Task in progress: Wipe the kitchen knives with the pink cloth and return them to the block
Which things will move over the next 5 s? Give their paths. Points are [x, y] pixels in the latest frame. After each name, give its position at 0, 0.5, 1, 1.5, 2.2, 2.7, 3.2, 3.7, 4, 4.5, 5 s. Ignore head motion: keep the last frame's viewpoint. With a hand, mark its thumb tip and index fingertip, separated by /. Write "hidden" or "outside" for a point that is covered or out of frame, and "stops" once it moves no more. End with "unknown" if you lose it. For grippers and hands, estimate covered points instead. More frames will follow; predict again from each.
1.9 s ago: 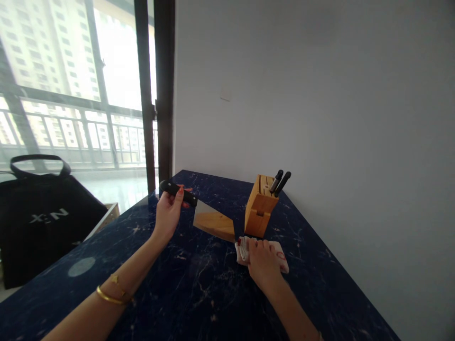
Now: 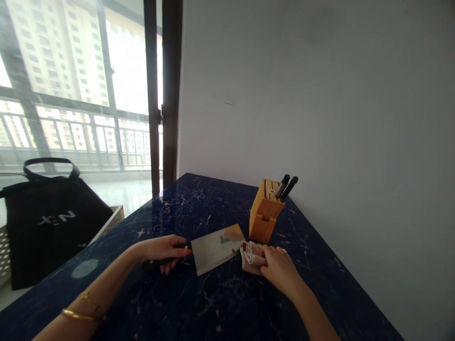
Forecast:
black-handled cleaver: [206, 252] [214, 249] [221, 254] [222, 260] [237, 244] [219, 258] [235, 247] [236, 247] [224, 258] [223, 259] [228, 258]
pink patterned cloth: [253, 259] [279, 265] [267, 262] [232, 243] [255, 269] [260, 265] [257, 271] [257, 272] [246, 268] [267, 265] [269, 259]
left hand: [192, 251]/[187, 256] [199, 246]/[191, 253] [207, 252]/[199, 259] [208, 245]/[203, 264] [208, 252]/[205, 263] [206, 254]/[205, 265] [204, 265]/[206, 264] stops
right hand: [267, 264]/[261, 257] [292, 251]/[291, 254] [273, 242]/[274, 239] [234, 253]/[230, 245] [220, 259]/[212, 249] [229, 253]/[222, 241] [224, 269]/[213, 267] [225, 270]/[213, 265] [245, 246]/[239, 240] [236, 250]/[229, 244] [270, 234]/[268, 229]

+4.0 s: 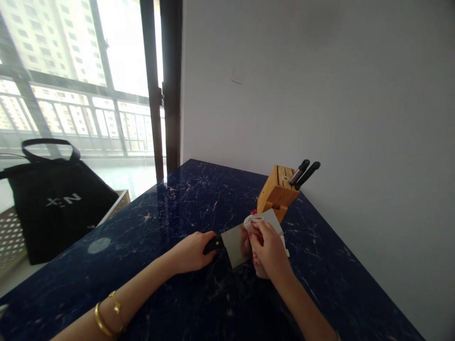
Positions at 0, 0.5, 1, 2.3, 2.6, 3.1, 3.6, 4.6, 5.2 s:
pink patterned cloth: [257, 256] [281, 255] [280, 248] [287, 250] [261, 257] [278, 251] [282, 258] [280, 253] [281, 254]
right hand: [255, 234]/[249, 227] [246, 238]/[239, 232] [282, 223]/[279, 217] [258, 240]/[252, 235] [258, 232]/[255, 226] [280, 223]/[279, 215] [246, 244]/[239, 235] [251, 249]/[246, 249] [251, 267]/[246, 267]

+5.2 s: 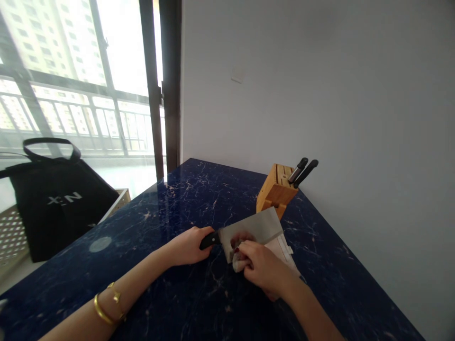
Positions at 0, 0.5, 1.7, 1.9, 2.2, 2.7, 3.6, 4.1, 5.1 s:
black-handled cleaver: [232, 236] [232, 233] [247, 230] [238, 234] [233, 241] stops
pink patterned cloth: [279, 251] [277, 255] [274, 259] [276, 260] [286, 252] [289, 250] [296, 252] [300, 254] [292, 258]
right hand: [249, 263]/[244, 264] [239, 267]/[233, 266] [235, 251]/[224, 243] [236, 267]/[227, 263] [251, 253]/[246, 252] [258, 248]/[253, 247] [266, 241]/[263, 236] [270, 241]/[268, 234] [251, 243]/[245, 232]

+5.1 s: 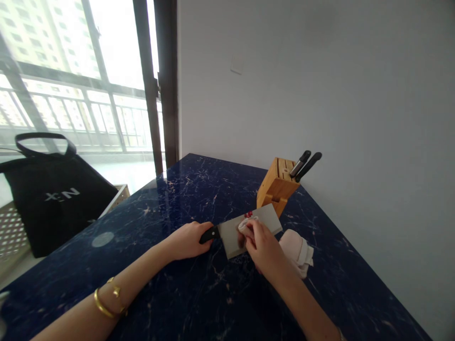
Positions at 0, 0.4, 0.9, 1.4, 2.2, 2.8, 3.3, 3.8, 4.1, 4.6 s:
black-handled cleaver: [231, 236] [240, 227] [230, 237] [249, 224] [251, 224] [235, 242] [234, 241] [231, 241] [238, 233] [233, 238]
pink patterned cloth: [293, 252] [282, 255] [286, 251] [278, 254] [280, 255] [279, 248] [283, 261] [290, 255] [284, 260] [292, 252]
right hand: [252, 238]/[246, 227] [234, 253]/[226, 248] [250, 242]/[245, 236] [231, 239]/[222, 226] [238, 237]/[229, 228] [278, 219]/[275, 210] [275, 231]/[272, 225] [249, 250]/[241, 245] [238, 262]/[228, 259] [258, 253]/[251, 249]

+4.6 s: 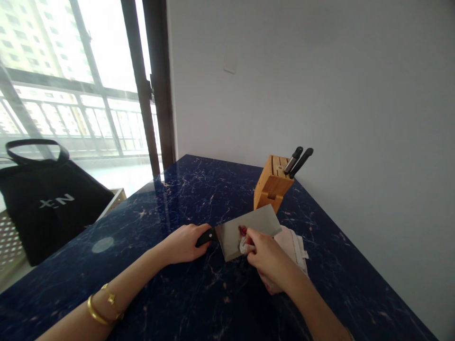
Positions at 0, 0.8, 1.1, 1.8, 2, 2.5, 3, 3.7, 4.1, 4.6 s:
black-handled cleaver: [230, 237] [229, 236] [230, 236] [229, 237] [229, 233] [230, 229] [230, 236] [228, 238] [244, 224] [231, 238]
pink patterned cloth: [288, 248] [295, 248] [290, 259] [299, 251] [290, 257] [282, 260] [265, 261] [284, 254] [277, 257] [271, 248]
right hand: [254, 251]/[247, 247] [263, 242]/[257, 234] [281, 229]/[281, 222] [255, 253]/[248, 239] [242, 259]/[233, 247] [229, 262]/[221, 256] [256, 228]/[254, 223] [245, 233]/[239, 226] [226, 237]/[218, 229] [269, 215]/[266, 208]

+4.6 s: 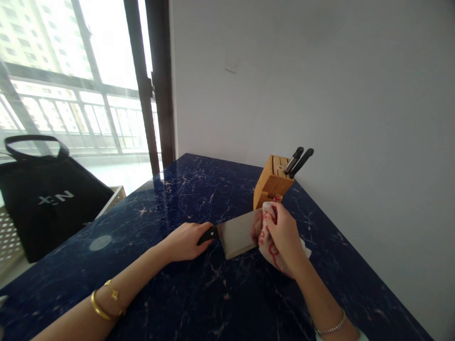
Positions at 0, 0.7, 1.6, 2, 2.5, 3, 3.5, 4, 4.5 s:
black-handled cleaver: [231, 236] [231, 236] [230, 228] [229, 227] [231, 229] [230, 231] [230, 229] [231, 236] [231, 237]
pink patterned cloth: [270, 246] [277, 264] [257, 264] [253, 267] [280, 250] [248, 286] [254, 269] [282, 248] [282, 242]
right hand: [268, 214]/[266, 207] [268, 228]/[268, 223] [248, 235]/[248, 236] [245, 251]/[246, 244] [230, 269]/[230, 271] [226, 270]/[230, 276] [240, 246]/[242, 250] [291, 219]/[296, 227] [290, 209]/[294, 217]

